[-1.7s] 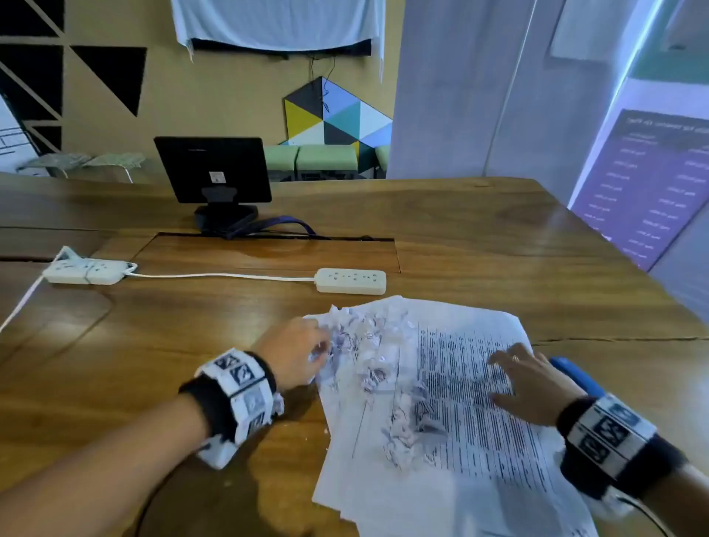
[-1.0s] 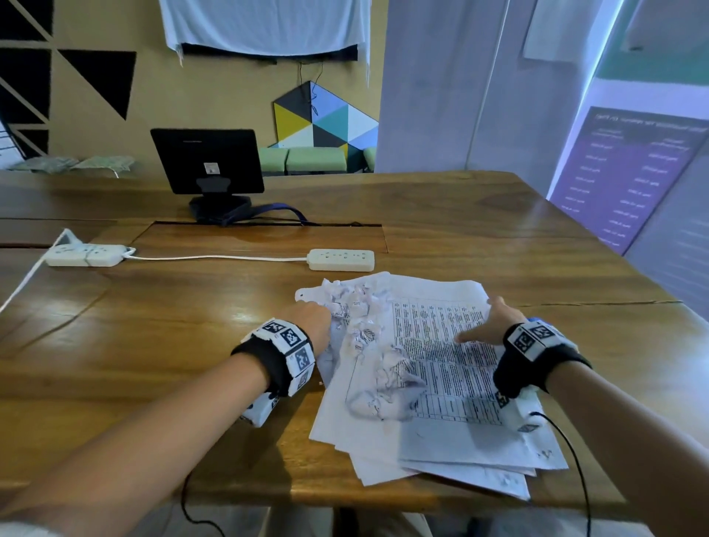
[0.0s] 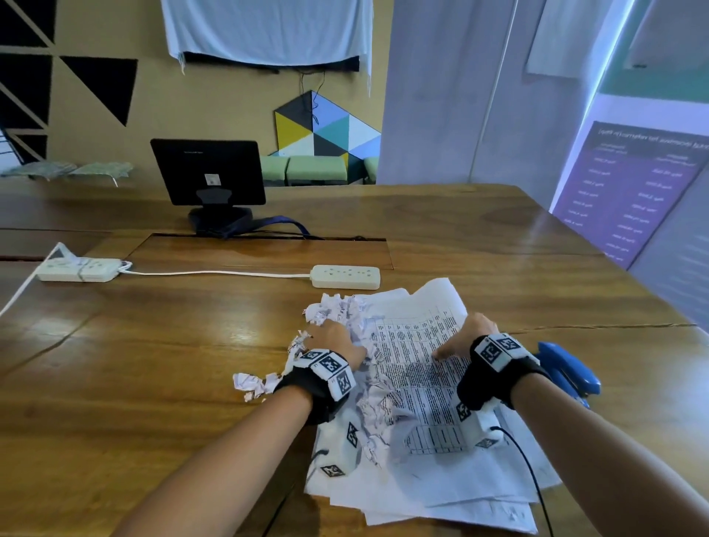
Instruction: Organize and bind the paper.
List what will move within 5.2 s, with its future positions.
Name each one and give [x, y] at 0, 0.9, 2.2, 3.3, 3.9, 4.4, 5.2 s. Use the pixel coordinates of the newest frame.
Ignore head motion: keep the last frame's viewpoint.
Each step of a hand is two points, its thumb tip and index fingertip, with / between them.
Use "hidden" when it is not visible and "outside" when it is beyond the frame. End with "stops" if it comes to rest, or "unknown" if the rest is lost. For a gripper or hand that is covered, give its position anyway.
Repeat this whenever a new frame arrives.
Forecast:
stack of printed paper sheets: [419, 393] [409, 373] [427, 234] [430, 242] [437, 243] [453, 230] [442, 239]
bunch of crumpled printed paper scraps: [379, 419] [377, 416] [376, 401] stops
left hand: [362, 352]/[348, 349] [348, 320]/[330, 323] [370, 217]/[360, 190] [370, 264]/[354, 221] [377, 253]/[364, 219] [376, 216]/[372, 188] [387, 215]/[375, 178]
right hand: [431, 359]/[463, 340] [429, 351]/[430, 336] [446, 240]/[464, 208] [465, 248]/[483, 228] [479, 252]/[488, 233] [512, 216]/[520, 197] [503, 213]/[515, 189]

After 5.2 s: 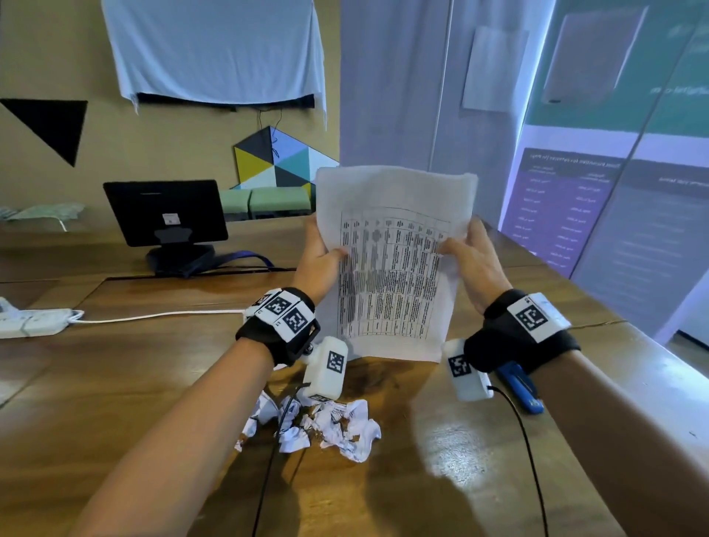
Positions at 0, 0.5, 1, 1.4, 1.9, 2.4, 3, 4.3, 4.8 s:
stack of printed paper sheets: [393, 264] [390, 254] [400, 235] [396, 271] [392, 279] [394, 276] [395, 250] [394, 275] [393, 277]
left hand: [341, 245]/[327, 211] [334, 241]/[329, 215] [334, 230]/[329, 212] [336, 255]/[327, 244] [340, 242]/[333, 227] [337, 226]/[325, 218] [329, 222]/[325, 208] [343, 234]/[334, 222] [341, 231]/[335, 213]
right hand: [442, 237]/[452, 215] [439, 240]/[439, 227] [454, 223]/[458, 210] [460, 220]/[513, 164] [341, 214]/[332, 138] [393, 207]/[383, 175] [451, 217]/[450, 207] [328, 182]/[328, 135] [329, 203]/[316, 159]

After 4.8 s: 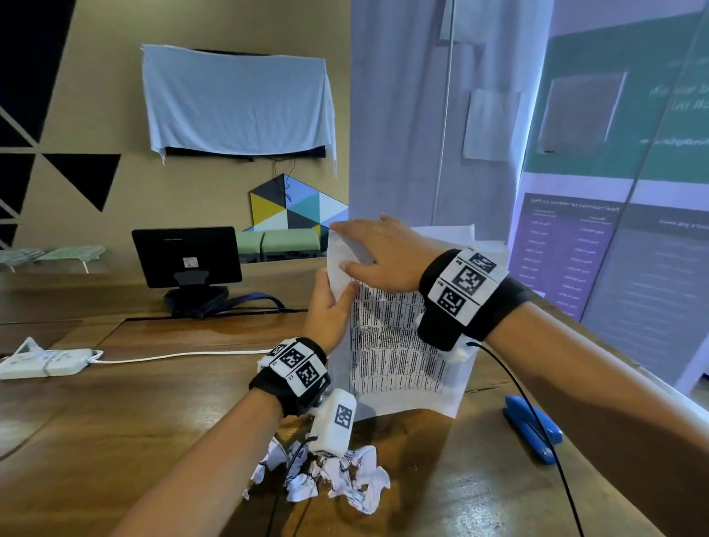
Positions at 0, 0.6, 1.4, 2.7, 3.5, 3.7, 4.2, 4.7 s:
blue stapler: [533, 427] [533, 427] [533, 427] hidden [519, 403] [498, 329] [405, 205] [328, 204]
left hand: [353, 279]/[347, 263] [350, 264]/[349, 251] [344, 263]/[337, 256] [348, 287]/[339, 284] [350, 278]/[341, 274] [352, 274]/[342, 270] [348, 273]/[343, 270] [346, 275]/[344, 272]
right hand: [342, 255]/[330, 216] [421, 250]/[430, 234] [458, 248]/[472, 236] [442, 345]/[450, 329] [498, 393]/[514, 385] [478, 316]/[485, 315] [378, 203]/[398, 188] [307, 205]/[325, 198]

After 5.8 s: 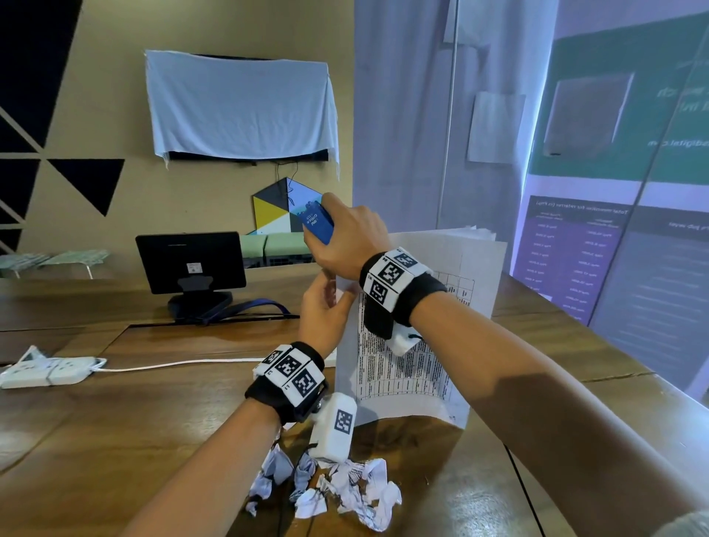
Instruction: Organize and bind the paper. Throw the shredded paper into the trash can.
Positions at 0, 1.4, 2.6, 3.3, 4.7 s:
stack of printed paper sheets: [415, 338] [406, 318] [427, 340] [417, 347] [423, 333]
blue stapler: [317, 221] [511, 451] stops
bunch of crumpled printed paper scraps: [366, 492] [366, 492] hidden hidden [345, 485]
bunch of crumpled white paper scraps: [307, 489] [307, 489] hidden hidden [287, 477]
left hand: [355, 286]/[356, 270] [364, 353]/[362, 343] [410, 337]/[398, 320] [396, 355]/[385, 339] [325, 503]/[301, 427]
right hand: [304, 228]/[323, 218] [470, 417]/[492, 385] [464, 331]/[472, 340] [460, 345]/[475, 330] [344, 514]/[337, 466]

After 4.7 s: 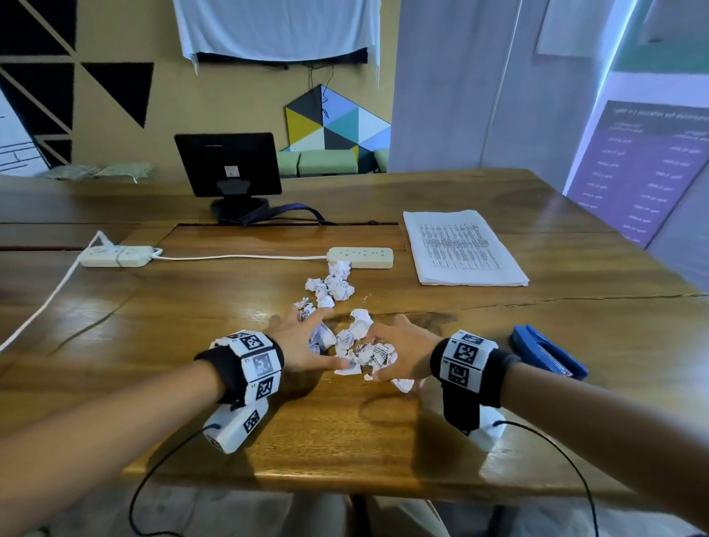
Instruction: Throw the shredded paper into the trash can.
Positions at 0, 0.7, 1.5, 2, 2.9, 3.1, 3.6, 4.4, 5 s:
bunch of crumpled printed paper scraps: [374, 354] [454, 346] outside outside hidden hidden hidden hidden hidden
bunch of crumpled white paper scraps: [323, 341] [345, 349] [352, 323] [629, 432] outside outside hidden hidden hidden
left hand: [356, 364]/[335, 309] [347, 365]/[352, 339] [348, 338]/[356, 329] [641, 452]/[657, 438] outside outside outside [440, 357]/[440, 352] [330, 320]/[313, 266]
right hand: [372, 377]/[367, 342] [445, 354]/[441, 339] outside outside outside outside outside [550, 384]/[547, 381] [477, 300]/[476, 276]

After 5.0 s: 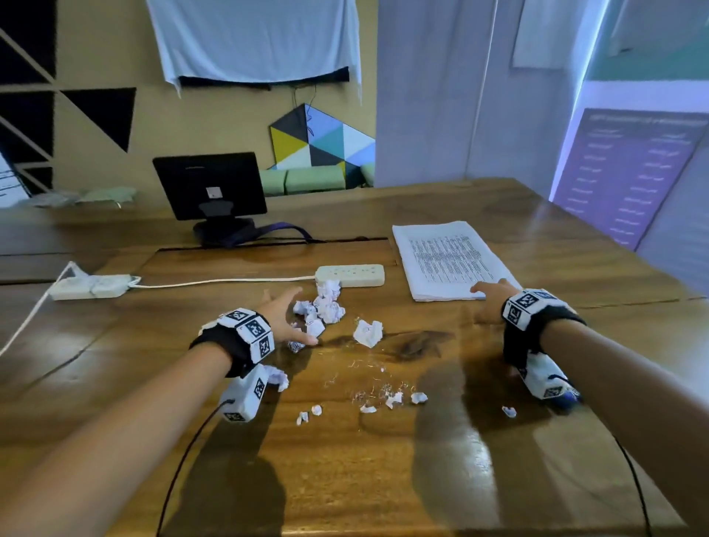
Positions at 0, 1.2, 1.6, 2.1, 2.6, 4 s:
crumpled paper wad: [307, 319] [297, 311] [275, 305] [358, 307] outside hidden
small clump of crumpled paper pieces: [368, 332] [347, 290] [321, 313] [397, 328] outside hidden
left hand: [320, 347]/[300, 289] [311, 321]/[311, 304] [287, 315]/[288, 303] [368, 314]/[370, 293] outside outside
right hand: [473, 315]/[471, 290] [346, 301]/[342, 296] [326, 332]/[317, 312] [401, 334]/[394, 321] outside outside

